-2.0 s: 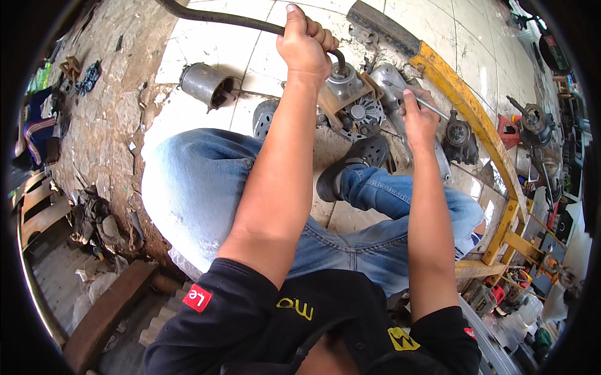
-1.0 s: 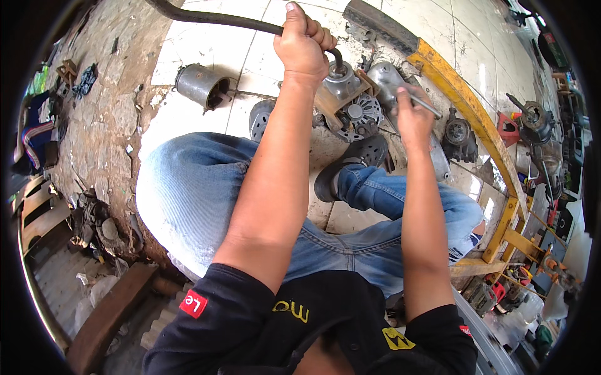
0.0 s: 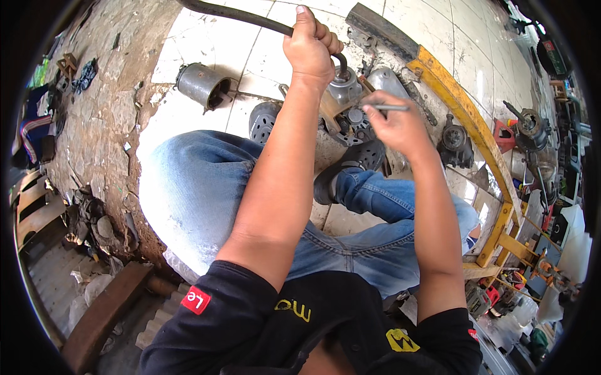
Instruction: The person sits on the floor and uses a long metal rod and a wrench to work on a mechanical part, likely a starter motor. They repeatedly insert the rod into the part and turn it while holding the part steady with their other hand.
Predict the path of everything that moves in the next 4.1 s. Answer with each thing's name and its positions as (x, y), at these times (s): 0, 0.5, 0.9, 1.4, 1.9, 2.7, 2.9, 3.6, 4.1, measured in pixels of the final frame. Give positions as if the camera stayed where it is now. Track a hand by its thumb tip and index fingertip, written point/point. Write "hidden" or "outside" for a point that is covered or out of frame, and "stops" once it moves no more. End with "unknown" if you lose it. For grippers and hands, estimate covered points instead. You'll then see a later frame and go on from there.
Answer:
long bent dark metal rod: (252, 18) (258, 18) (247, 17) (234, 19) (223, 29) (224, 20) (228, 21) (228, 21) (236, 19)
silver socket wrench: (385, 107) (383, 103) (375, 93) (400, 88) (395, 108) (386, 105) (413, 105) (420, 103) (385, 99)
left hand: (296, 7)/(310, 39) (299, 6)/(313, 40) (290, 7)/(303, 41) (285, 6)/(300, 41) (267, 10)/(283, 43) (277, 8)/(293, 42) (283, 9)/(296, 43) (278, 8)/(294, 42) (287, 7)/(302, 40)
right hand: (370, 105)/(369, 101) (365, 100)/(366, 96) (365, 92)/(367, 91) (377, 82)/(374, 83) (378, 96)/(373, 97) (375, 100)/(373, 98) (389, 96)/(386, 95) (401, 94)/(398, 94) (373, 93)/(370, 94)

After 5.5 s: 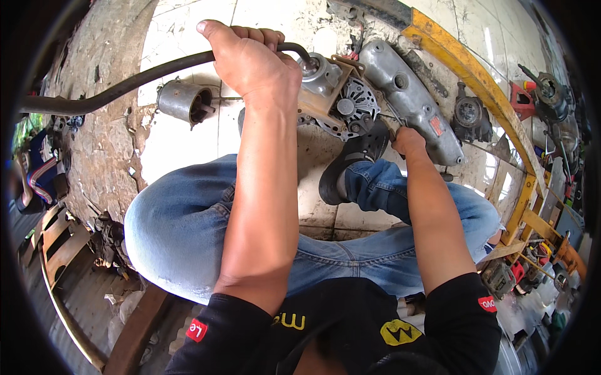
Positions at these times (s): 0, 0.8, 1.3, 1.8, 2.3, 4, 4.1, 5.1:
long bent dark metal rod: (160, 70) (194, 29) (198, 30) (211, 22) (216, 19) (162, 60) (161, 59) (155, 64)
grey metal housing with rusty bracket: (321, 82) (327, 92) (319, 91) (332, 95) (331, 96) (322, 96) (322, 94) (312, 97)
left hand: (204, 30)/(239, 43) (227, 5)/(262, 23) (230, 9)/(264, 25) (245, 6)/(281, 27) (249, 4)/(288, 29) (222, 17)/(261, 40) (221, 18)/(261, 40) (213, 23)/(252, 42)
right hand: (396, 144)/(401, 138) (362, 72)/(368, 63) (342, 77)/(347, 67) (351, 75)/(351, 60) (350, 75)/(348, 63) (343, 63)/(349, 67) (341, 64)/(348, 68) (335, 81)/(342, 91)

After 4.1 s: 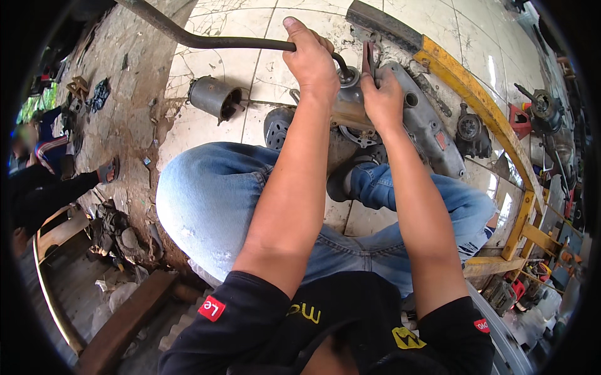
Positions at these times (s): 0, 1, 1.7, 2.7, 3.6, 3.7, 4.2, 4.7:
long bent dark metal rod: (225, 42) (216, 46) (219, 45) hidden (223, 44) (224, 44) (251, 44) (256, 50)
right hand: (365, 77)/(370, 82) (360, 90)/(364, 101) (373, 86)/(371, 98) (366, 77)/(364, 85) (362, 79)/(364, 91) (365, 75)/(366, 88) (375, 80)/(373, 92) (391, 85)/(385, 94)

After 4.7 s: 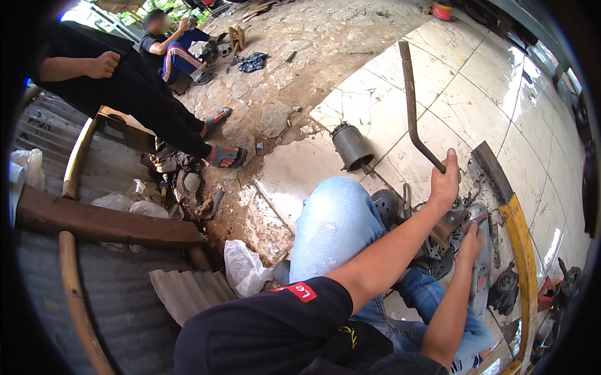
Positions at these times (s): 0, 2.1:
long bent dark metal rod: (418, 143) (399, 146)

